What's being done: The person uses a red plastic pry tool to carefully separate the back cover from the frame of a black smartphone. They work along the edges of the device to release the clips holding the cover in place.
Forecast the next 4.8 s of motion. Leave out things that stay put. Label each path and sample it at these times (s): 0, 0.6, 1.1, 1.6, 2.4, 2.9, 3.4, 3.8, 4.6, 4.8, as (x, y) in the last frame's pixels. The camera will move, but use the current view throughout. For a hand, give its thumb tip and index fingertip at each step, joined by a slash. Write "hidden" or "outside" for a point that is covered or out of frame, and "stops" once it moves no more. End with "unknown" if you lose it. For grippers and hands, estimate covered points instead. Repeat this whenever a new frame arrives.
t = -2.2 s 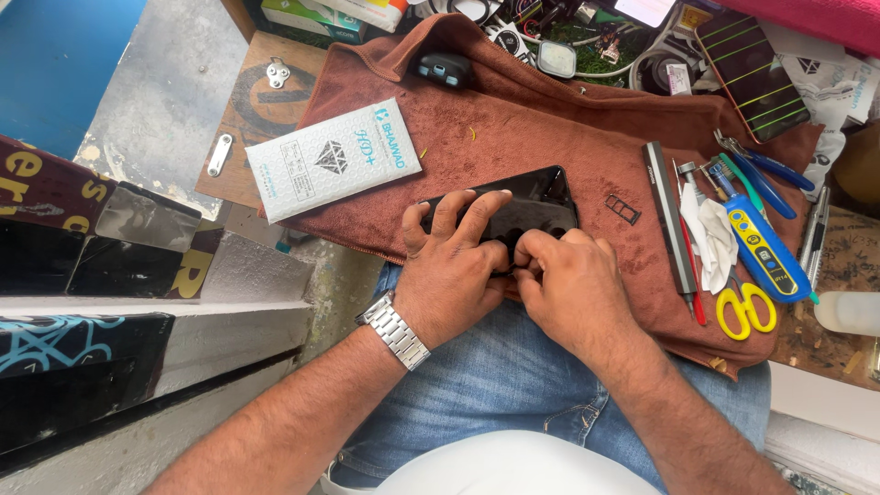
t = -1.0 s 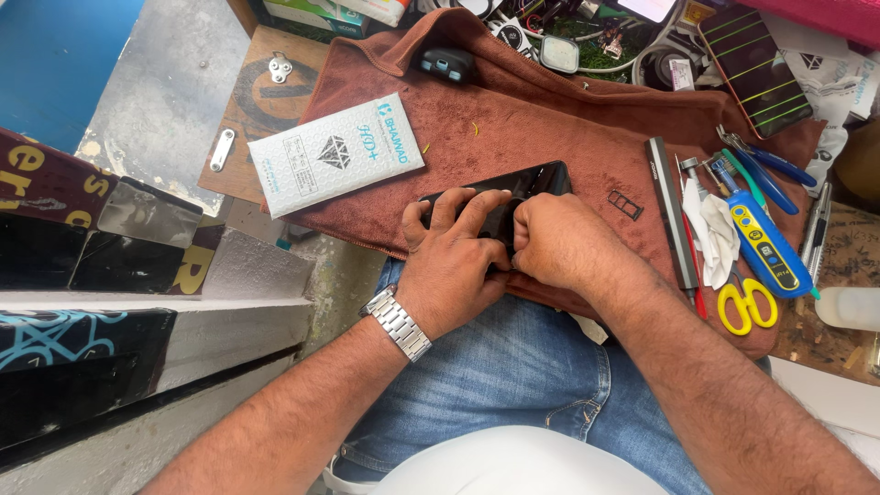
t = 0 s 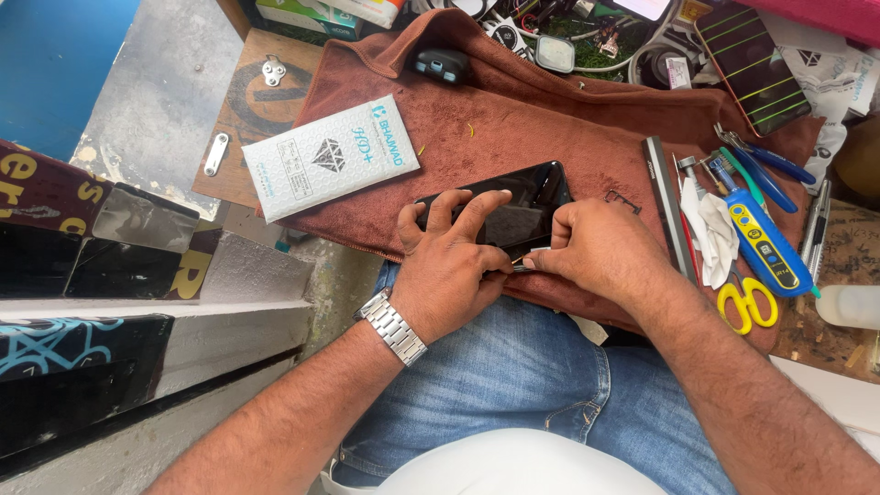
right hand: (531, 268)/(567, 264) (533, 265)/(549, 249) (531, 263)/(562, 261) (520, 268)/(551, 262) (525, 267)/(549, 263) (522, 266)/(548, 259) (521, 273)/(544, 262) (524, 263)/(548, 259) (534, 265)/(552, 263) (533, 267)/(553, 265)

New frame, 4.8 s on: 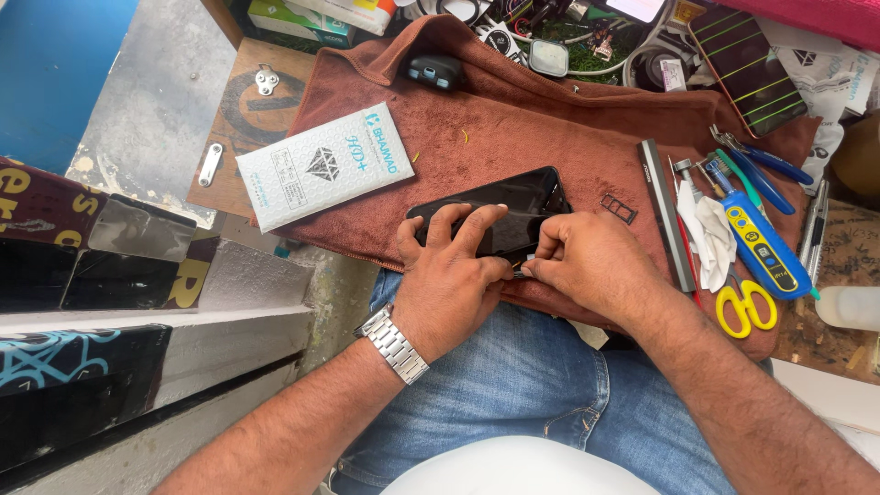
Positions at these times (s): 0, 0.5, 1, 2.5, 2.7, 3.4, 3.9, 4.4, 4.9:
red plastic pry tool: (689, 261) (689, 261) (689, 261) (689, 261) (689, 261) (689, 261) (689, 261) (724, 188) (593, 223)
left hand: (498, 293)/(504, 280) (499, 297)/(504, 282) (497, 295)/(506, 279) (505, 286)/(502, 286) (508, 287)/(507, 278) (515, 283)/(512, 277) (513, 280)/(516, 270) (508, 280)/(514, 271) (515, 298)/(507, 271)
right hand: (529, 270)/(549, 268) (526, 270)/(548, 269) (525, 272)/(543, 267) (745, 258)/(750, 248) (784, 261)/(793, 260) (730, 274)/(730, 259) (704, 325)/(716, 290) (697, 196)/(704, 193) (577, 236)/(583, 212)

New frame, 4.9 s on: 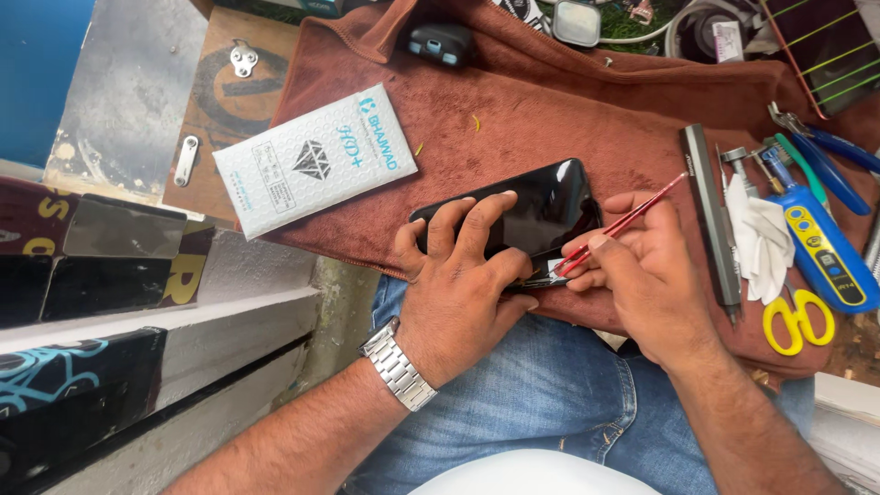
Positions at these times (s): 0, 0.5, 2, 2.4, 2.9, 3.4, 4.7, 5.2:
red plastic pry tool: (622, 224) (604, 231) (625, 237) (587, 286) (547, 312) (654, 290) (715, 230) (731, 224)
small white and silver phone part: hidden hidden hidden hidden hidden (620, 291) (640, 262) (640, 262)
left hand: (528, 311)/(519, 282) (517, 298)/(513, 290) (526, 299)/(525, 288) (525, 291)/(525, 283) (522, 291)/(529, 277) (526, 294)/(527, 287) (520, 287)/(527, 285) (507, 292)/(532, 281)
right hand: (601, 237)/(609, 207) (581, 247)/(593, 224) (600, 249)/(613, 233) (573, 301)/(573, 287) (553, 300)/(539, 281) (639, 263)/(649, 255) (689, 258)/(704, 228) (664, 269)/(668, 252)

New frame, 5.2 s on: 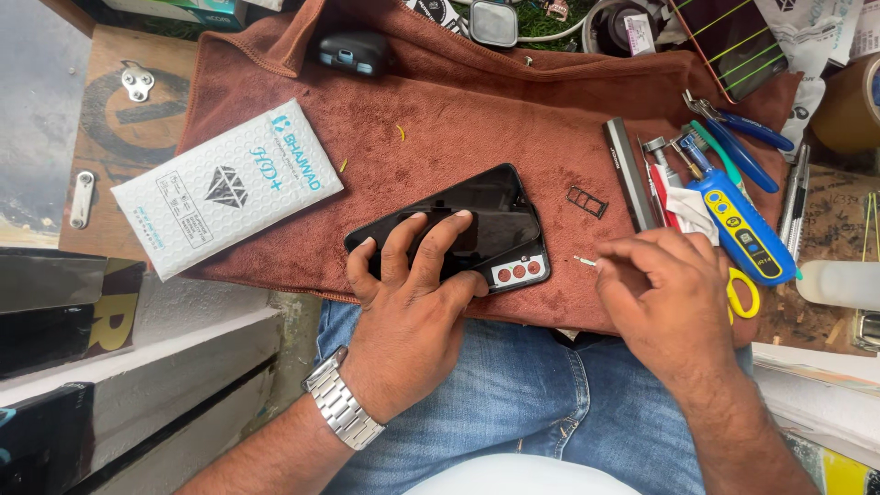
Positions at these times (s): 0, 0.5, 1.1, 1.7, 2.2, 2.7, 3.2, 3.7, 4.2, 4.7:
small white and silver phone part: (586, 261) (545, 274) (494, 290) (491, 287) hidden hidden hidden hidden hidden hidden
left hand: (454, 312)/(477, 299) (447, 312)/(477, 298) (449, 315)/(469, 308) (449, 315)/(469, 306) (463, 309)/(467, 304) (460, 309)/(468, 300) (463, 309)/(467, 300) (466, 315)/(466, 308) (461, 310)/(469, 285) (467, 282)/(466, 265)
right hand: (604, 271)/(606, 254) (574, 278)/(581, 268) (503, 297)/(502, 284) (502, 300)/(494, 288) (490, 304)/(495, 274) (490, 299)/(501, 279) (490, 299)/(501, 286) (492, 300)/(500, 283) (495, 312)/(493, 288) (497, 302)/(499, 284)

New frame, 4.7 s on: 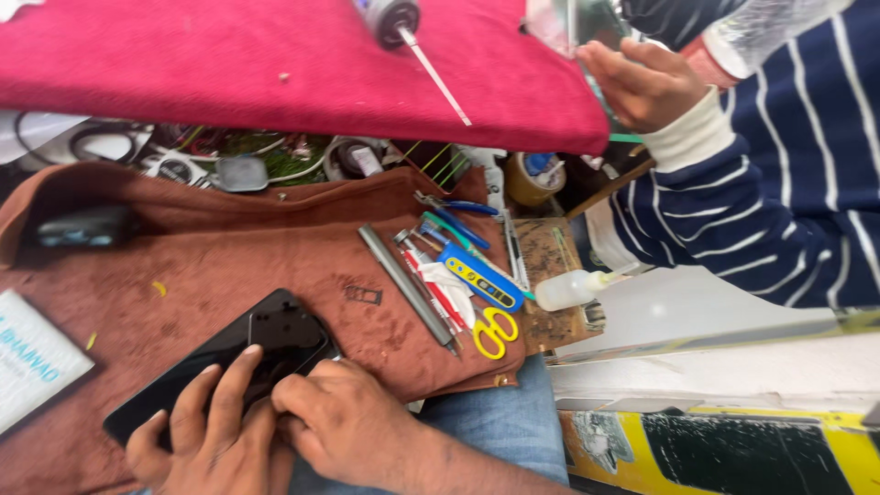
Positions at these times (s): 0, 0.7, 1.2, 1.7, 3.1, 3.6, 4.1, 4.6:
left hand: (269, 415)/(264, 398) (269, 423)/(265, 396) (257, 445)/(252, 424) (245, 455)/(240, 398) (248, 468)/(235, 407) (249, 466)/(235, 403) (251, 464)/(235, 402) (249, 471)/(236, 410)
right hand: (292, 426)/(287, 409) (294, 416)/(291, 406) (303, 430)/(286, 415) (302, 434)/(283, 424) (267, 429)/(283, 413) (280, 424)/(295, 409) (284, 417)/(299, 405) (283, 412)/(305, 395)

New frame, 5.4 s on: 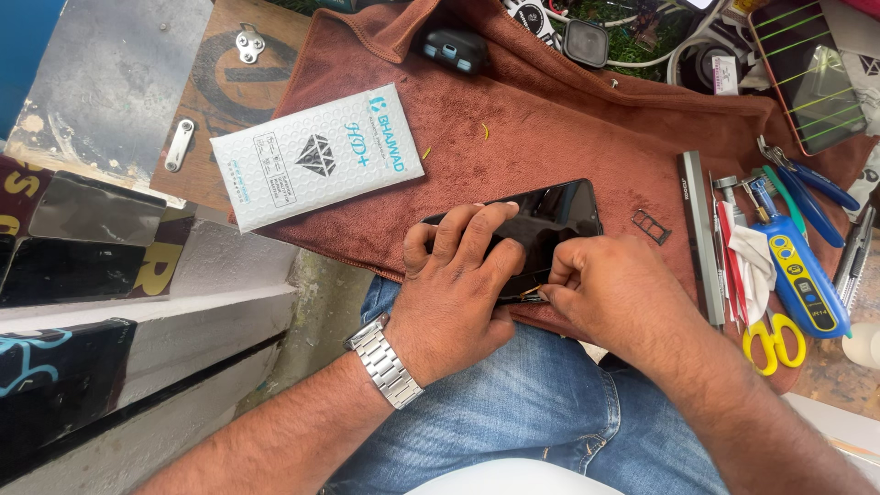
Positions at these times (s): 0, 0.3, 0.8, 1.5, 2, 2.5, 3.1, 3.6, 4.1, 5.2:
black smartphone: (516, 234) (515, 236) (502, 240) (514, 222) (534, 224) (543, 231) (539, 248) (545, 252) (655, 327) (636, 323)
phone back cover with camera holes: (523, 294) (523, 294) (523, 294) (523, 294) (523, 294) (547, 276) (542, 282) (546, 287) (654, 328) (638, 324)
small white and silver phone part: (535, 296) (531, 296) (585, 345) hidden hidden hidden hidden hidden hidden hidden
left hand: (495, 322)/(514, 263) (494, 319)/(514, 267) (513, 318)/(516, 286) (524, 292)/(523, 286) (530, 285)/(552, 222) (533, 284)/(554, 181) (518, 297)/(550, 197) (532, 307)/(555, 203) (714, 373)/(678, 264) (663, 378)/(643, 258)
right hand: (545, 295)/(565, 296) (544, 296)/(554, 293) (592, 350)/(599, 340) (588, 350)/(595, 337) (585, 366)/(594, 337) (567, 361)/(568, 338) (567, 356)/(567, 332) (567, 360)/(568, 336) (655, 414)/(651, 320) (619, 412)/(635, 318)

